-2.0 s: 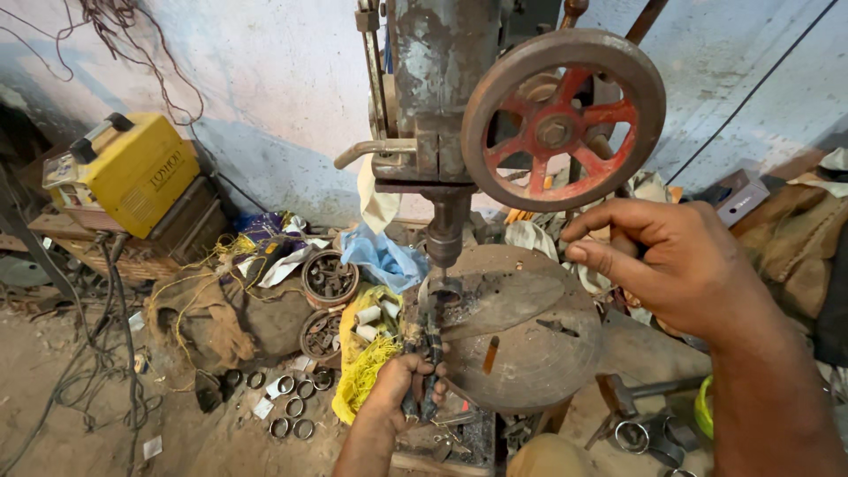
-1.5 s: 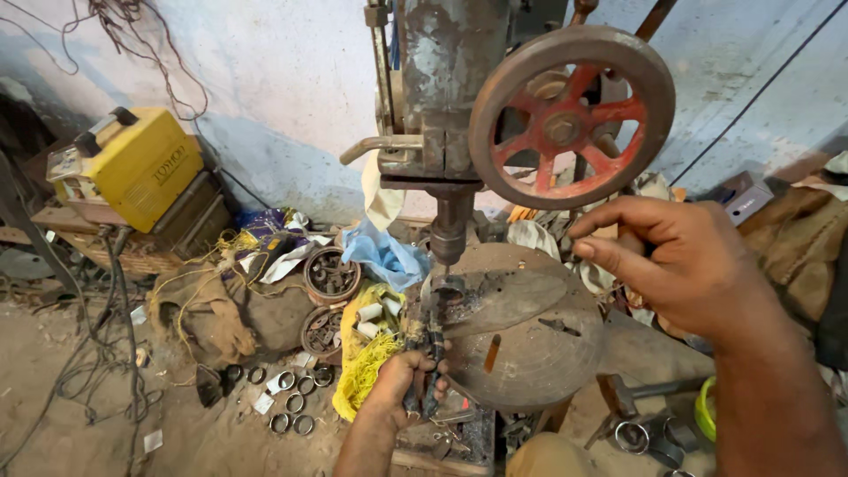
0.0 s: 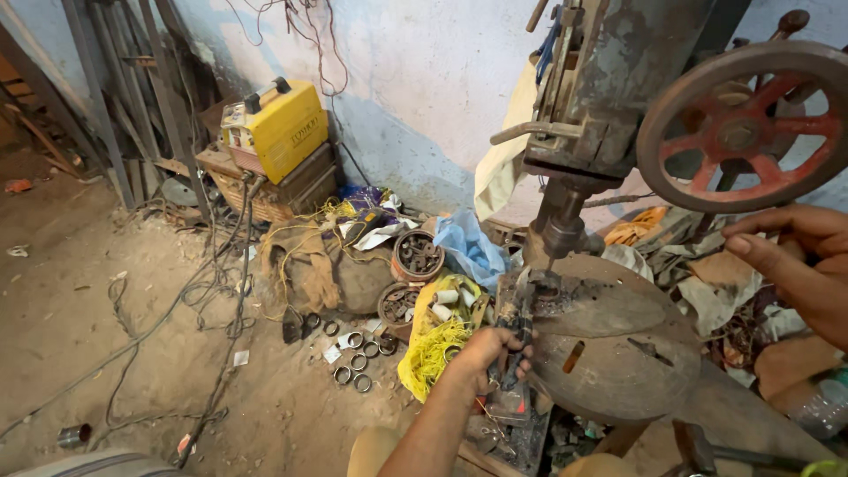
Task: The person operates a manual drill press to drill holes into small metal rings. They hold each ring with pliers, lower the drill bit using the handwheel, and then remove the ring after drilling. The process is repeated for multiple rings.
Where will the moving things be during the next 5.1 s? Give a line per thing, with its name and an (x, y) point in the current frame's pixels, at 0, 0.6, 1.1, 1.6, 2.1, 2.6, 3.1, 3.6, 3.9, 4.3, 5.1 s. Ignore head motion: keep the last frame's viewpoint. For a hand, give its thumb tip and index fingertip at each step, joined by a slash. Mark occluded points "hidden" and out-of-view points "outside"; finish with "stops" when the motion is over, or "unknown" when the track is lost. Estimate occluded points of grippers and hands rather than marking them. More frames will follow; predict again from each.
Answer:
drill press feed lever with black grips: (762, 232) (763, 232) (763, 233) (761, 237) (755, 241) (745, 256) (742, 257) (740, 250) (729, 258) (741, 258) (735, 267)
left hand: (520, 341)/(537, 335) (519, 342)/(531, 337) (518, 342)/(531, 337) (516, 345)/(535, 337) (511, 347)/(529, 340) (506, 353)/(526, 346) stops
right hand: (740, 243)/(737, 236) (738, 245)/(736, 237) (738, 244)/(738, 242) (741, 248)/(737, 241) (736, 250)/(731, 244) (724, 261)/(728, 258) (721, 265)/(729, 261) (720, 260)/(719, 252) (706, 262)/(703, 253) (719, 264)/(718, 249) (704, 272)/(704, 275)

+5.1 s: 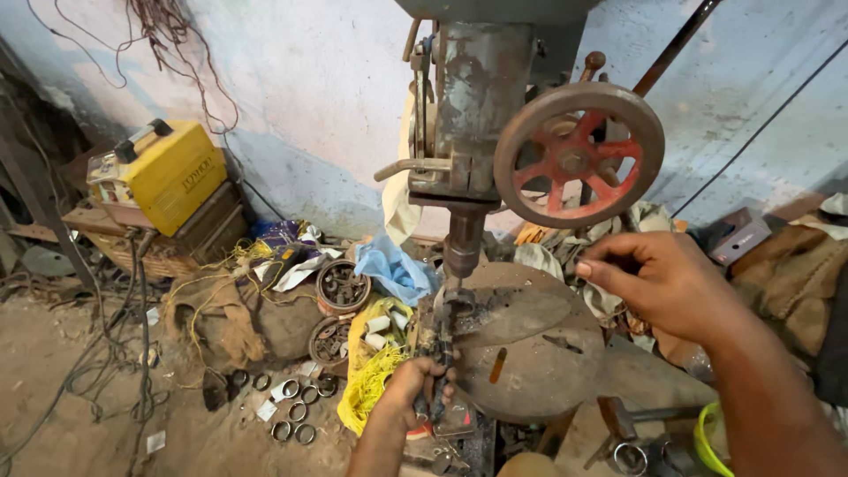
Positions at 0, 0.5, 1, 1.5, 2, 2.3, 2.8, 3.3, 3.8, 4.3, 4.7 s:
metal pliers with dark handles: (436, 348) (434, 345) (437, 338) (440, 336) (447, 342) stops
drill press feed lever with black grips: (606, 258) (603, 249) (600, 241) (597, 238) (599, 247) (604, 232) (610, 238) (656, 221) (676, 205) (670, 190) (680, 168)
left hand: (439, 367)/(457, 355) (438, 365)/(455, 354) (442, 357)/(458, 346) (451, 351)/(460, 348) (457, 358)/(463, 353) stops
right hand: (582, 267)/(585, 268) (584, 259)/(588, 266) (578, 250)/(585, 253) (569, 251)/(585, 243) (577, 262)/(590, 262) (570, 249)/(589, 252) (570, 267)/(606, 267) (628, 205)/(645, 209) (647, 179)/(664, 203) (707, 144)/(711, 158) (712, 117)/(718, 129)

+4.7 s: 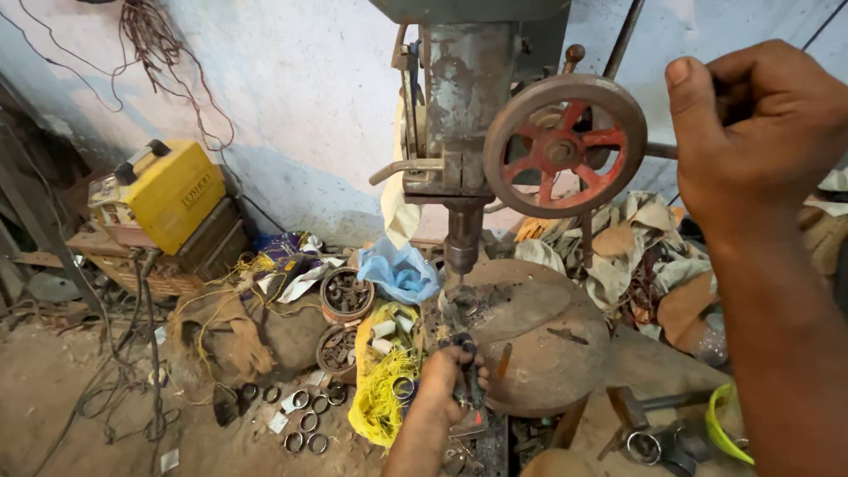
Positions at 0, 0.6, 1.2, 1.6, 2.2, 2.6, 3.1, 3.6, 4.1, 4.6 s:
metal pliers with dark handles: (458, 339) (454, 347) (452, 348) (453, 348) (451, 354) (450, 353) (447, 349) stops
drill press feed lever with black grips: (669, 152) (656, 209) (633, 242) (642, 235) (630, 253) (618, 238) (597, 245) (600, 237) stops
left hand: (467, 354)/(472, 348) (465, 361)/(474, 365) (457, 366)/(470, 356) (460, 365)/(472, 357) (457, 371)/(470, 361) (455, 371)/(467, 361) (453, 365)/(467, 357) stops
right hand: (696, 100)/(704, 112) (710, 196)/(688, 237) (642, 245)/(644, 264) (664, 262)/(662, 268) (592, 273)/(625, 281) (592, 250)/(607, 252) (570, 256)/(587, 250) (579, 246)/(596, 250) (578, 246)/(594, 245) (579, 246)/(593, 242)

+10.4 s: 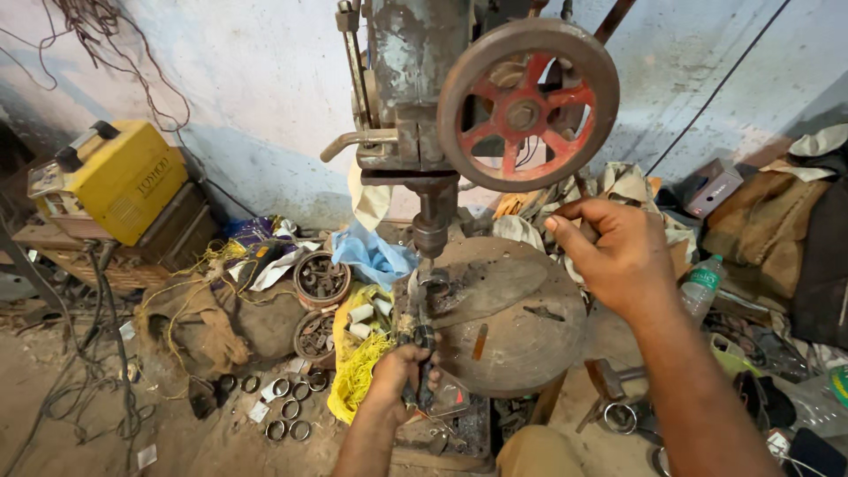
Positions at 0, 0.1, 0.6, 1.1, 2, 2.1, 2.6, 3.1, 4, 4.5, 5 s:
metal pliers with dark handles: (416, 335) (416, 335) (414, 346) (424, 335) (423, 326) (423, 327) (424, 341) (409, 349) (446, 343) (453, 342) (452, 338)
drill press feed lever with black grips: (584, 209) (584, 210) (567, 228) (579, 222) (663, 125) (645, 142) (649, 59) (653, 65) (643, 68) (645, 69) (655, 66)
left hand: (424, 350)/(437, 339) (424, 351)/(437, 338) (419, 361)/(431, 356) (432, 352)/(444, 340) (435, 340)/(447, 331) (436, 341)/(446, 333) (432, 355)/(442, 354) (425, 381)/(427, 373) (462, 389)/(434, 330) (461, 353)/(470, 360) (459, 348)/(470, 352)
right hand: (551, 224)/(557, 220) (553, 225)/(559, 223) (525, 236)/(528, 230) (539, 249)/(543, 240) (650, 89)/(656, 125) (660, 74)/(651, 134) outside/(687, 0) outside/(705, 33) outside/(682, 19) outside/(683, 26) outside/(693, 16)

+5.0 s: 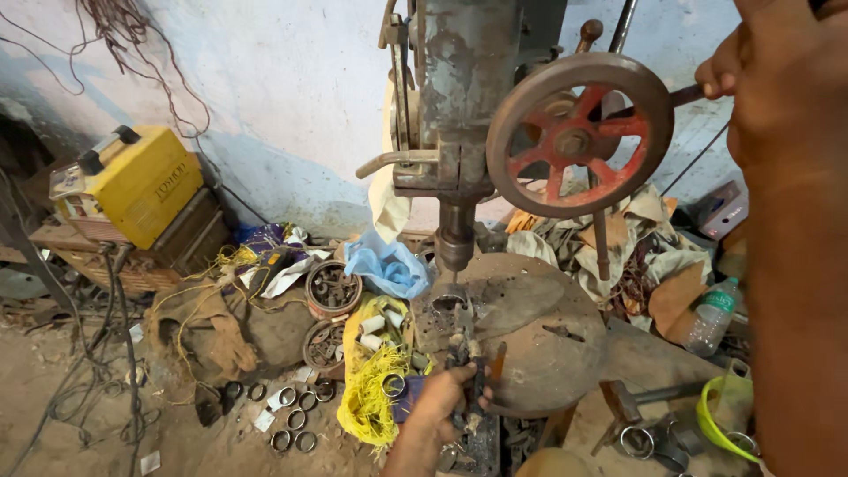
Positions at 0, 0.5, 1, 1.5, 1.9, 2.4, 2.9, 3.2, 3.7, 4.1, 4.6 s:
drill press feed lever with black grips: (690, 94) (694, 92) (694, 93) (696, 94) (696, 94) (694, 114) (684, 154) (688, 148) (681, 156) (737, 146) (737, 146)
left hand: (472, 365)/(483, 369) (481, 366)/(493, 371) (479, 364)/(490, 368) (482, 364)/(494, 368) (481, 365)/(492, 368) (480, 367)/(492, 369) (480, 372)/(495, 377) (482, 370)/(492, 374) (483, 368)/(493, 374) (486, 354)/(498, 358) unknown
right hand: outside/(731, 48) (758, 4)/(754, 61) (758, 8)/(752, 65) (763, 19)/(751, 73) (765, 16)/(745, 70) (757, 46)/(745, 102) (758, 148)/(741, 199) (767, 95)/(754, 160) (766, 149)/(756, 194) (654, 155)/(679, 111) (647, 147)/(652, 103)

